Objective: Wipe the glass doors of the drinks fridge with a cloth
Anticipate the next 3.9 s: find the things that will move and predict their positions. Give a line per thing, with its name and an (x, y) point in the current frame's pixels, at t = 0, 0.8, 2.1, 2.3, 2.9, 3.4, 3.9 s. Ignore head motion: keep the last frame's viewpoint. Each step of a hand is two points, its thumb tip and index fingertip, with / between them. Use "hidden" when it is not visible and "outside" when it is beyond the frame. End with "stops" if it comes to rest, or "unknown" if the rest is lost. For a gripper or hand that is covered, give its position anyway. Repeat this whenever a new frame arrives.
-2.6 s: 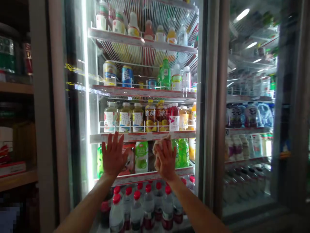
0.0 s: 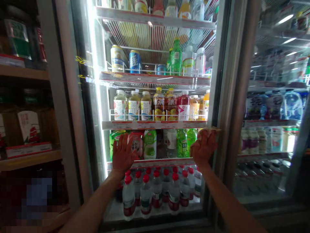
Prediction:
beige cleaning cloth: (204, 138) (160, 142) (200, 120) (180, 124) (196, 115) (205, 109) (201, 106)
left hand: (136, 149)/(133, 137) (136, 148)/(133, 138) (135, 148)/(133, 138) (135, 148)/(133, 138) (133, 149)/(132, 137) (145, 116)/(143, 102) (143, 117)/(142, 103)
right hand: (196, 142)/(202, 131) (162, 152)/(155, 144) (194, 124)/(199, 112) (179, 133)/(177, 121) (192, 121)/(195, 107) (199, 114)/(206, 100) (196, 113)/(202, 98)

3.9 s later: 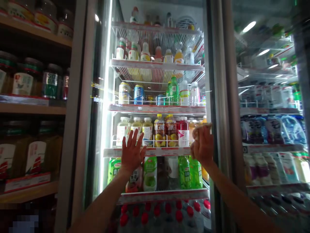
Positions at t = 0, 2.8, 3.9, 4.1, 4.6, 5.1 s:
beige cleaning cloth: (200, 135) (158, 122) (140, 171) (104, 162) (110, 170) (116, 174)
left hand: (144, 146)/(144, 133) (157, 125)/(154, 115) (136, 181)/(139, 168) (114, 171)/(107, 158) (118, 179)/(110, 166) (123, 182)/(116, 170)

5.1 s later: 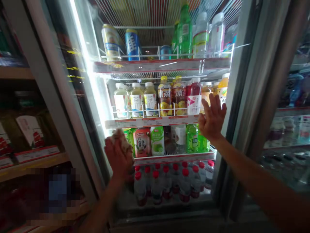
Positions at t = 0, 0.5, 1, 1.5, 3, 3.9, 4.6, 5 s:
beige cleaning cloth: (122, 144) (146, 144) (138, 141) (144, 131) (168, 126) (145, 112) (167, 113) (146, 100)
left hand: (130, 150)/(120, 140) (147, 152)/(142, 141) (138, 144)/(129, 133) (145, 137)/(138, 124) (167, 133)/(166, 119) (150, 119)/(141, 105) (165, 122)/(164, 106) (150, 112)/(141, 97)
right hand: (200, 114)/(202, 99) (200, 115)/(202, 100) (200, 116)/(202, 102) (200, 116)/(202, 102) (196, 124)/(197, 110) stops

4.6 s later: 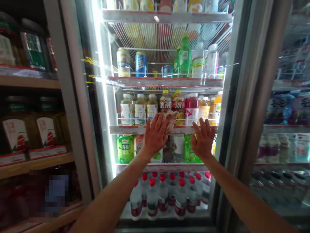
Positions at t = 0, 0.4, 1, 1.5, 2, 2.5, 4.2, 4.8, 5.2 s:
beige cleaning cloth: (166, 123) (149, 111) (166, 124) (157, 112) (150, 109) (124, 94) (189, 105) (172, 122) (189, 122)
left hand: (164, 131)/(163, 117) (151, 121)/(145, 108) (161, 131)/(162, 118) (158, 121)/(156, 107) (154, 117)/(150, 103) (132, 102)/(120, 88) (152, 119)/(147, 103) (151, 120)/(147, 104) (151, 124)/(149, 110)
right hand: (192, 134)/(193, 122) (191, 134)/(193, 122) (191, 134)/(193, 122) (191, 134)/(193, 122) (191, 135)/(193, 122) (191, 134)/(193, 122) (184, 108)/(187, 94) (172, 130)/(168, 116) (186, 131)/(186, 118)

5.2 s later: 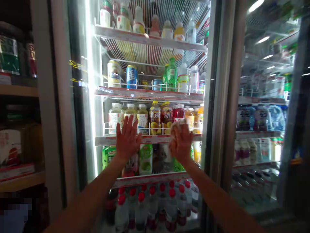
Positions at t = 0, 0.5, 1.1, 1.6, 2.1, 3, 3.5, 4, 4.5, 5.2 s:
beige cleaning cloth: (177, 132) (184, 140) (161, 156) (168, 164) (170, 162) (195, 144) (202, 142) (204, 136) (201, 129) (166, 129)
left hand: (142, 135)/(140, 121) (143, 144)/(142, 131) (142, 148)/(143, 136) (141, 155)/(143, 144) (141, 155)/(143, 143) (141, 155)/(143, 143) (141, 156)/(142, 143) (141, 155)/(142, 143) (141, 156)/(142, 144) (133, 132)/(129, 118)
right hand: (175, 141)/(175, 128) (177, 146)/(179, 134) (162, 164)/(158, 153) (169, 170)/(167, 158) (169, 168)/(168, 157) (188, 149)/(193, 137) (195, 146)/(201, 134) (197, 139)/(203, 127) (195, 134)/(200, 122) (167, 137)/(163, 125)

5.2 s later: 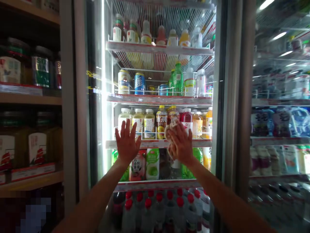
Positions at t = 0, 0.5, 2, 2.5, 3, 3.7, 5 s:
beige cleaning cloth: (172, 133) (177, 125) (184, 87) (186, 82) (188, 78) (156, 93) (139, 79)
left hand: (141, 136)/(136, 123) (140, 136)/(136, 123) (124, 106)/(116, 94) (123, 108)/(117, 96) (122, 109)/(117, 97) (159, 94)/(154, 81) (145, 83)/(142, 67)
right hand: (174, 141)/(170, 129) (178, 132)/(174, 120) (182, 93)/(182, 78) unknown

